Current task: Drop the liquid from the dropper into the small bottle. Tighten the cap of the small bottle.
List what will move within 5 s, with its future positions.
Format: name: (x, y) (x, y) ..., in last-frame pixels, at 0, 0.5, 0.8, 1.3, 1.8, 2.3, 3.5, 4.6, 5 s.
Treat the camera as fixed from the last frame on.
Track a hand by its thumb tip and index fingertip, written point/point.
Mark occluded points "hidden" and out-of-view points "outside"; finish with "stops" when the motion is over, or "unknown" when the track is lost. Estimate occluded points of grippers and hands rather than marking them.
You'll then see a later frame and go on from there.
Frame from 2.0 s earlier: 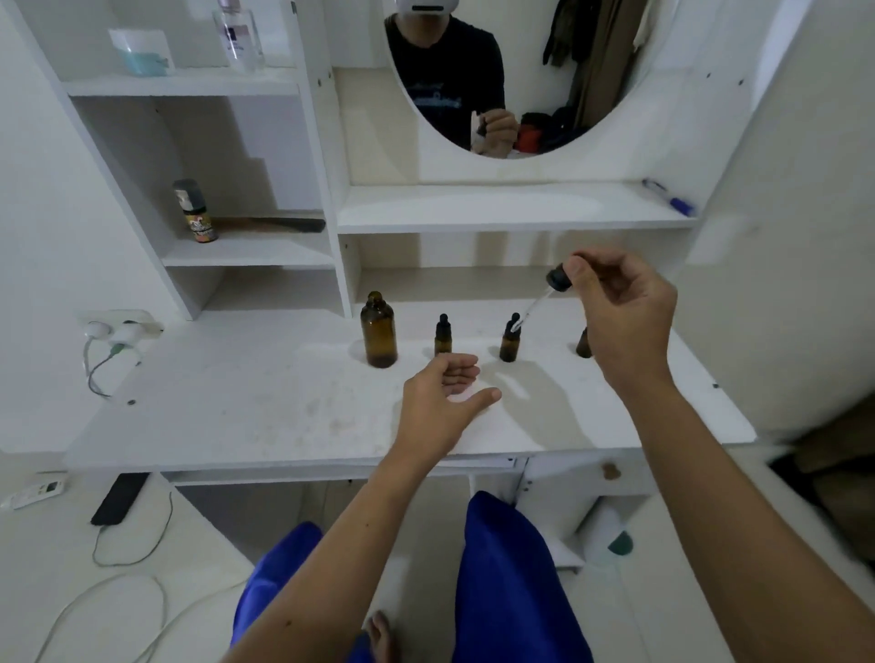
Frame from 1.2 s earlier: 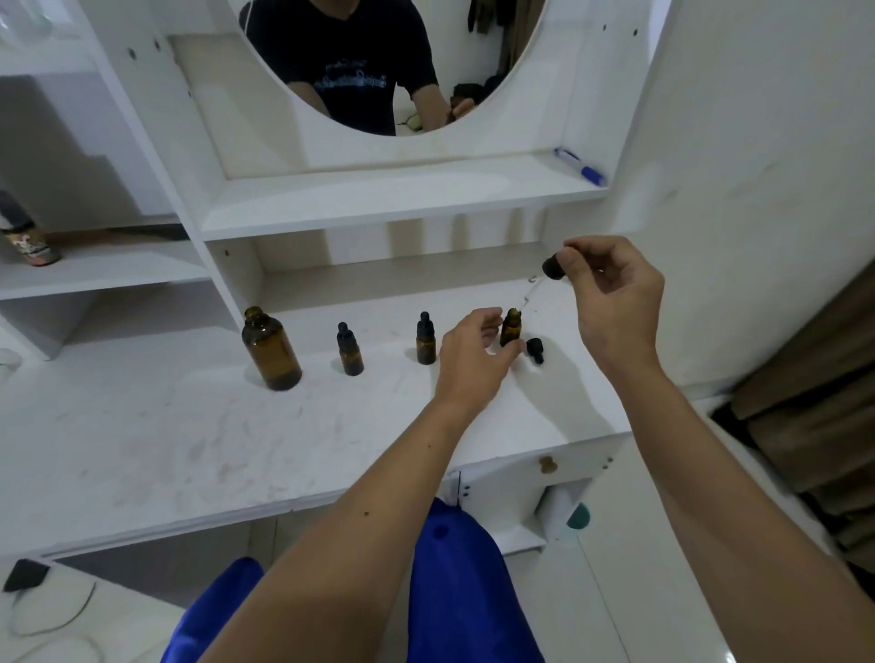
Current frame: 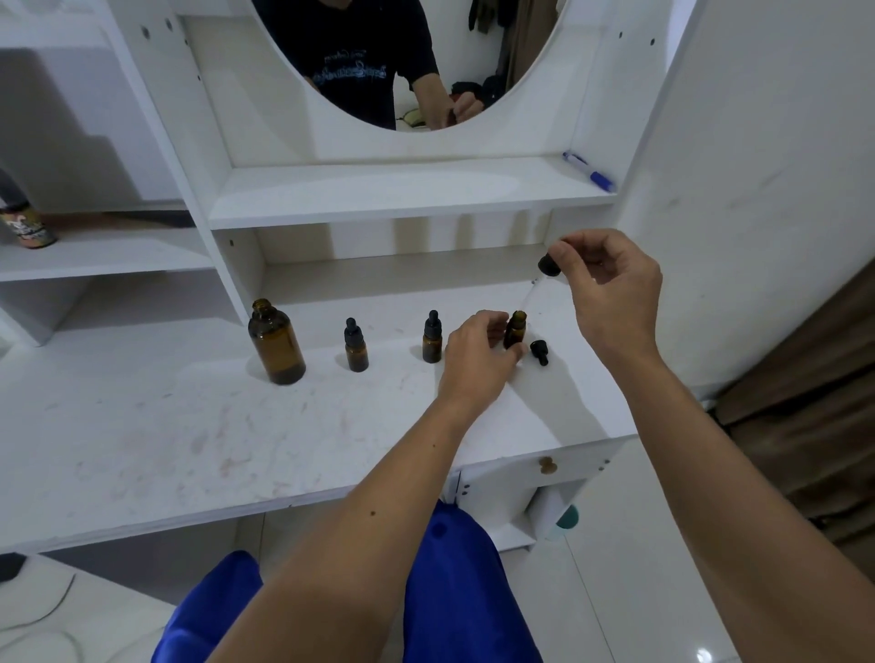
large black dropper cap with glass pipette: (550, 264) (453, 232) (304, 224) (262, 248) (264, 294) stops
small black bottle cap: (540, 351) (540, 351) (540, 351) (540, 351) (540, 351) (540, 351) (539, 349) (529, 304) (518, 318)
left hand: (522, 346)/(505, 319) (448, 403)/(433, 365) (301, 411)/(284, 379) (291, 373)/(257, 343) (283, 368)/(258, 345) (288, 371)/(254, 346) (516, 338)/(507, 315) (517, 338)/(513, 323) (517, 337)/(513, 323)
right hand: (556, 249)/(560, 250) (463, 211)/(466, 209) (312, 207)/(314, 200) (254, 231)/(261, 221) (259, 278)/(258, 268) (274, 290)/(276, 268) (533, 361)/(546, 354) (546, 306)/(533, 291) (525, 317)/(524, 305)

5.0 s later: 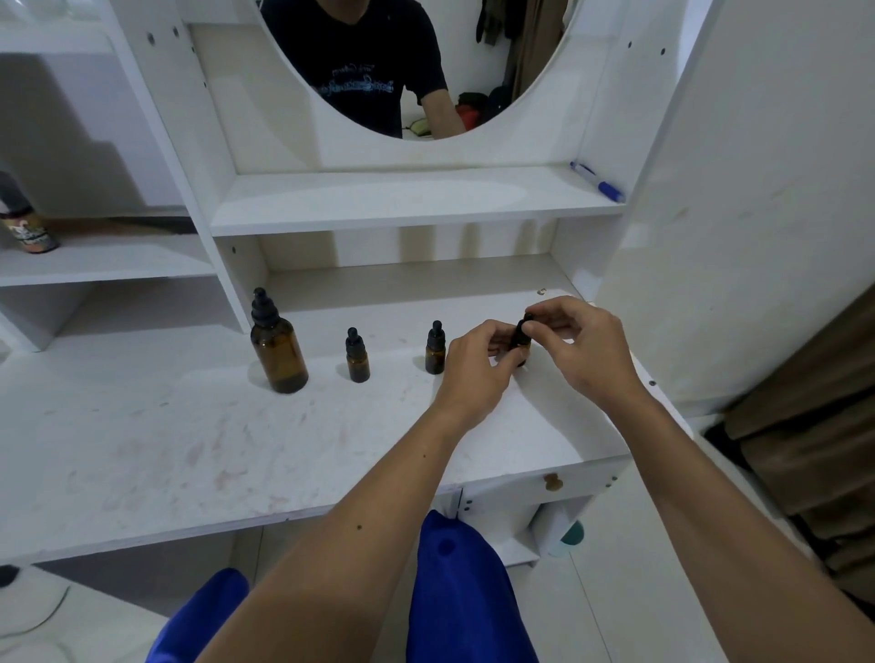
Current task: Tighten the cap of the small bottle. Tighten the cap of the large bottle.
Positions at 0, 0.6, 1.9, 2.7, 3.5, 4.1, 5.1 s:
left hand: (522, 349)/(518, 335) (521, 350)/(517, 334) (518, 352)/(513, 337) (520, 356)/(506, 328) (277, 403)/(254, 380) (293, 382)/(270, 349) (292, 380)/(271, 350)
right hand: (530, 328)/(530, 316) (528, 338)/(525, 319) (525, 337)/(524, 324) (520, 339)/(529, 319) (294, 317)/(295, 278) (253, 313)/(260, 284) (266, 318)/(257, 298)

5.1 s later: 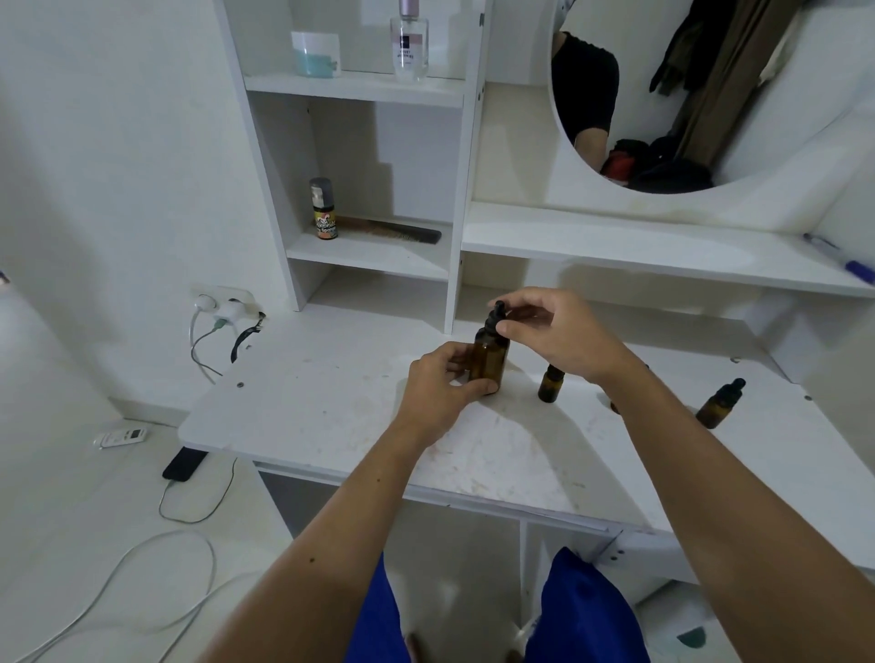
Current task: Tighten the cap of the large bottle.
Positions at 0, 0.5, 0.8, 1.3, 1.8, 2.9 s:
left hand: (494, 384)/(477, 353) (495, 383)/(476, 353) (495, 384)/(476, 354) (496, 383)/(475, 353) (496, 384)/(474, 354) (476, 400)/(462, 359)
right hand: (499, 326)/(494, 308) (495, 327)/(494, 308) (500, 323)/(492, 303) (503, 324)/(485, 309) (490, 329)/(497, 321) (497, 394)/(503, 363)

